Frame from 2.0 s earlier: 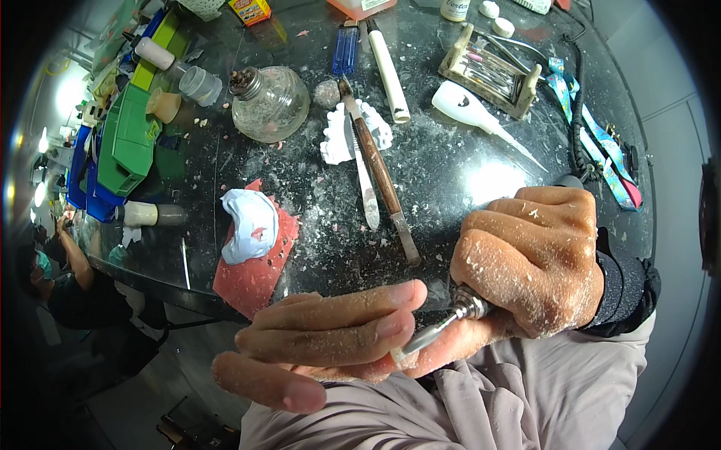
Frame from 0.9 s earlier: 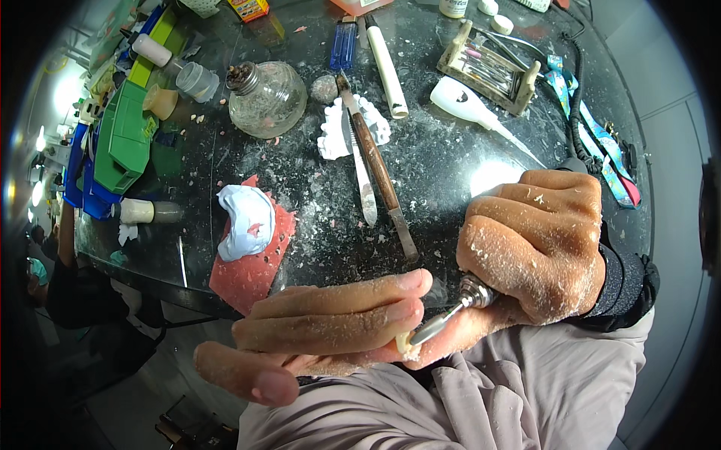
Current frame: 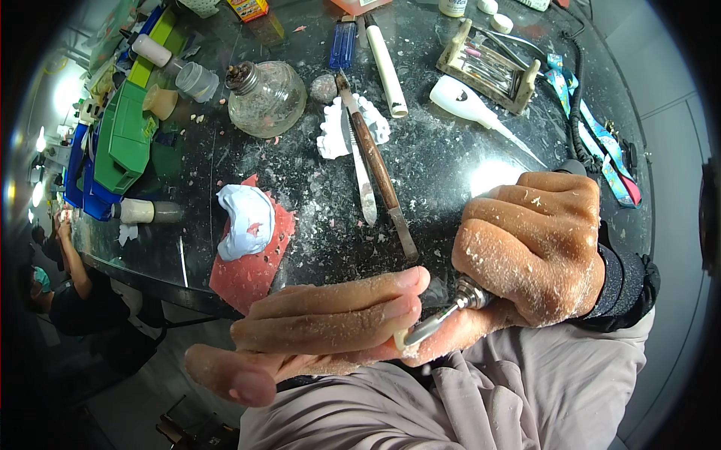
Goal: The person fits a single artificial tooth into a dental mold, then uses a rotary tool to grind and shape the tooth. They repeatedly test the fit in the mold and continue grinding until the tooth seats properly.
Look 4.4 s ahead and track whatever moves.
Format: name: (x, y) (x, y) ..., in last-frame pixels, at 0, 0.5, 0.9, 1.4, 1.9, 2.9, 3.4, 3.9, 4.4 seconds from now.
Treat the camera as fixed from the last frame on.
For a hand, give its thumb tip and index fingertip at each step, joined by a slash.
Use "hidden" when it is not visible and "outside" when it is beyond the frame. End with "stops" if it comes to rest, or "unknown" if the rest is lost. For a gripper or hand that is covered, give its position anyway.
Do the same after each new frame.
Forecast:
small ivory artificial tooth: (402, 340) (402, 342) (348, 321) (354, 350) hidden hidden hidden (401, 284) (418, 308)
black rotary tool with metal bur: (473, 292) (493, 274) (541, 19) (531, 69) stops
light blue dental mold: (248, 222) (248, 222) (248, 222) (248, 222) (248, 222) (263, 283) (307, 288) (349, 312) (337, 326)
left hand: (343, 344)/(237, 239) (382, 324)/(216, 218) (319, 317)/(209, 210) (350, 344)/(253, 271) (323, 313)/(258, 289) (274, 348)/(229, 213) (349, 352)/(266, 213) (366, 369)/(319, 245) (377, 392)/(295, 240)
right hand: (425, 351)/(487, 254) (436, 364)/(507, 250) (542, 26)/(549, 7) (406, 320)/(396, 282) (392, 315)/(379, 315) (399, 313)/(388, 303) (404, 316)/(386, 297) (410, 301)/(410, 274) (423, 320)/(422, 276)

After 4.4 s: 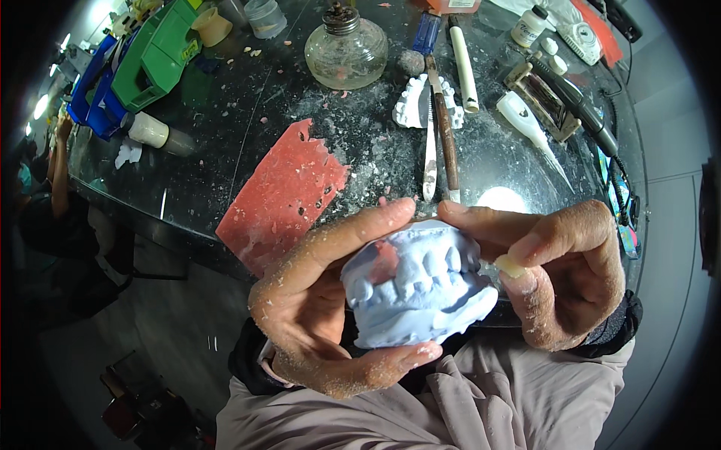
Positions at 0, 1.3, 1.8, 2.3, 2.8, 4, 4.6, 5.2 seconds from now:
small ivory artificial tooth: (509, 267) (454, 318) (454, 337) (453, 355) (453, 367) (439, 382) (441, 372) (425, 331)
light blue dental mold: (417, 283) (437, 331) (427, 349) (433, 354) (427, 360) (439, 360) (442, 354) (429, 346)
left hand: (417, 372)/(378, 184) (457, 361)/(473, 254) (444, 385)/(464, 272) (437, 381)/(462, 269) (403, 396)/(429, 307) (395, 380)/(462, 340) (388, 374)/(398, 281) (455, 365)/(405, 304)
right hand: (511, 279)/(518, 235) (470, 334)/(464, 309) (455, 344)/(457, 343) (473, 374)/(470, 343) (455, 377)/(467, 353) (488, 361)/(486, 327) (487, 356)/(481, 310) (492, 366)/(458, 277)

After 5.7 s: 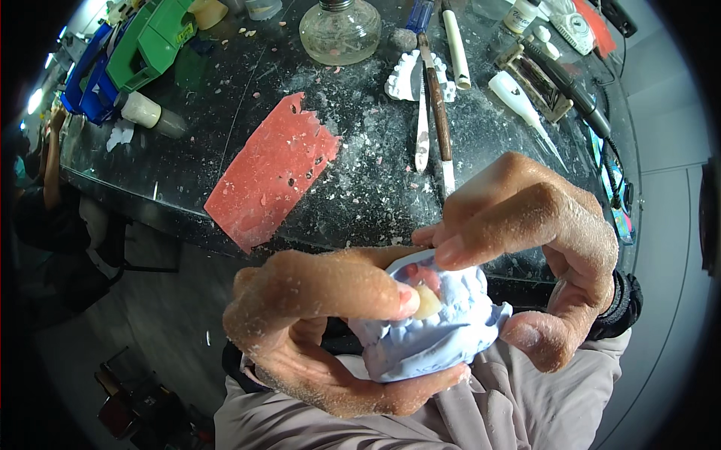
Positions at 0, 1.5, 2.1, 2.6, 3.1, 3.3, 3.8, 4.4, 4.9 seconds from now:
small ivory artificial tooth: (426, 301) (425, 296) (424, 295) (417, 294) (417, 294) (413, 293) (401, 318) (437, 294) (463, 195)
light blue dental mold: (428, 317) (425, 320) (428, 319) (432, 314) (432, 319) (430, 318) (435, 340) (432, 314) (311, 149)
left hand: (462, 335)/(421, 269) (453, 374)/(403, 303) (445, 345)/(388, 253) (440, 362)/(389, 282) (435, 352)/(384, 272) (442, 348)/(395, 267) (410, 341)/(384, 258) (448, 340)/(396, 236) (320, 172)/(310, 104)
right hand: (513, 362)/(466, 247) (495, 353)/(460, 259) (498, 350)/(434, 272) (497, 339)/(447, 262) (498, 347)/(445, 267) (481, 341)/(441, 264) (474, 364)/(439, 291) (464, 304)/(454, 277) (476, 205)/(474, 180)

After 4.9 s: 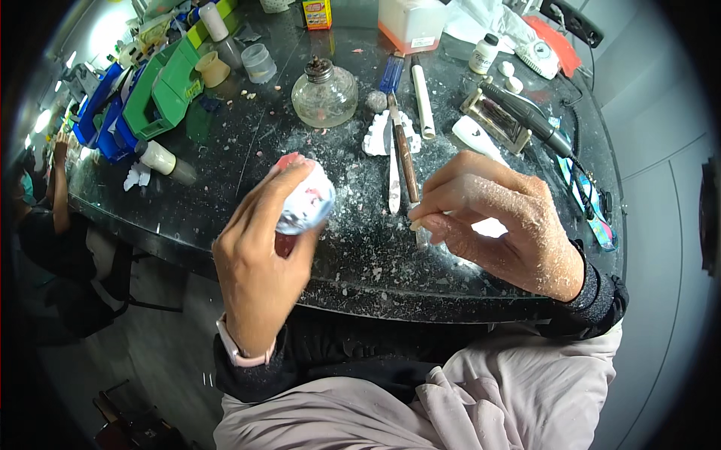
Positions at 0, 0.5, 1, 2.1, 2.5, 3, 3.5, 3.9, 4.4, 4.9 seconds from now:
small ivory artificial tooth: (416, 225) (410, 253) hidden (398, 237) (418, 243) (421, 246) (422, 250) (425, 242) (426, 251) (431, 241)
black rotary tool with metal bur: (531, 117) (531, 117) (531, 117) (492, 231) (483, 242) (483, 239) (484, 241) (524, 232) (510, 256) (481, 247)
left hand: (313, 217)/(302, 163) (401, 278)/(401, 242) (408, 250)/(383, 206) (360, 252)/(295, 179) (372, 235)/(314, 190) (418, 265)/(369, 248) (428, 266)/(371, 252) (413, 268)/(344, 251) (414, 272)/(344, 231) (417, 277)/(351, 232)
right hand: (428, 232)/(422, 213) (424, 252)/(419, 236) (428, 245)/(430, 229) (429, 253)/(467, 192) (422, 274)/(480, 212) (418, 270)/(482, 210) (421, 271)/(482, 208) (436, 257)/(467, 203) (435, 276)/(454, 229) (416, 298)/(475, 235)

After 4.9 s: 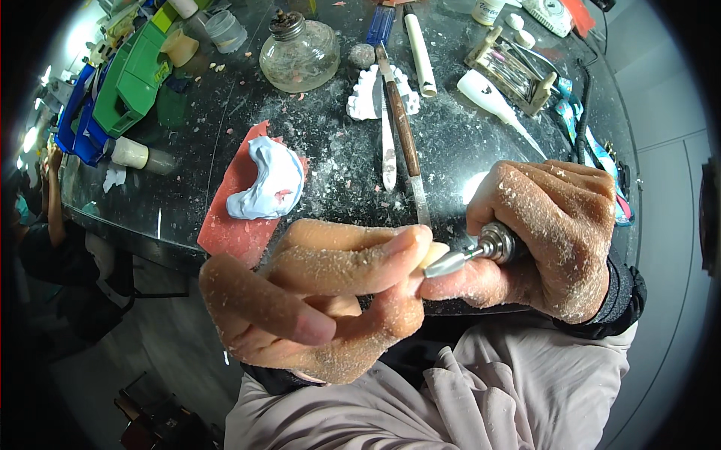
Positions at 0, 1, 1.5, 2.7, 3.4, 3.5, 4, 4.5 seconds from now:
small ivory artificial tooth: (435, 254) (432, 301) (403, 348) (408, 375) (408, 373) (409, 374) (326, 302) (381, 322)
black rotary tool with metal bur: (498, 242) (545, 281) (524, 303) hidden (472, 314) (471, 313) (545, 12) (542, 78)
left hand: (417, 293)/(312, 258) (404, 338)/(347, 278) (411, 347)/(381, 351) (392, 381)/(372, 391) (383, 375)/(361, 392) (395, 376)/(374, 389) (333, 312)/(243, 279) (369, 355)/(283, 298)
right hand: (416, 313)/(493, 229) (444, 308)/(462, 273) (436, 360)/(477, 302) unknown

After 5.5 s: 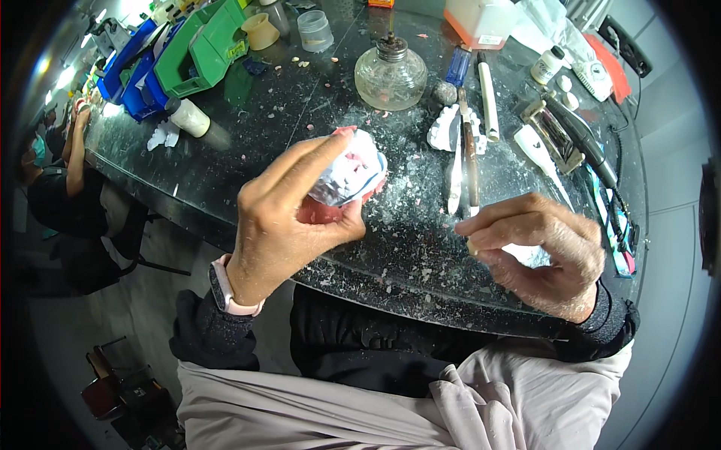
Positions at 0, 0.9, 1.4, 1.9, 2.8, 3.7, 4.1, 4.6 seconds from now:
small ivory artificial tooth: hidden hidden (472, 273) (465, 289) (457, 329) (456, 336) (490, 323) (536, 300)
light blue dental mold: (349, 170) (416, 228) (436, 282) (435, 294) (429, 326) (431, 325) stops
left hand: (345, 201)/(349, 131) (434, 283)/(412, 164) (424, 312)/(452, 225) (431, 316)/(439, 226) (437, 340)/(451, 246) (422, 363)/(437, 261) (456, 328)/(485, 225) (418, 326)/(456, 260)
right hand: (478, 252)/(474, 237) (486, 260)/(499, 253) (481, 290)/(481, 265) (482, 303)/(484, 291) (465, 337)/(461, 331) (458, 337)/(467, 312) (460, 333)/(461, 335) (538, 310)/(536, 274)

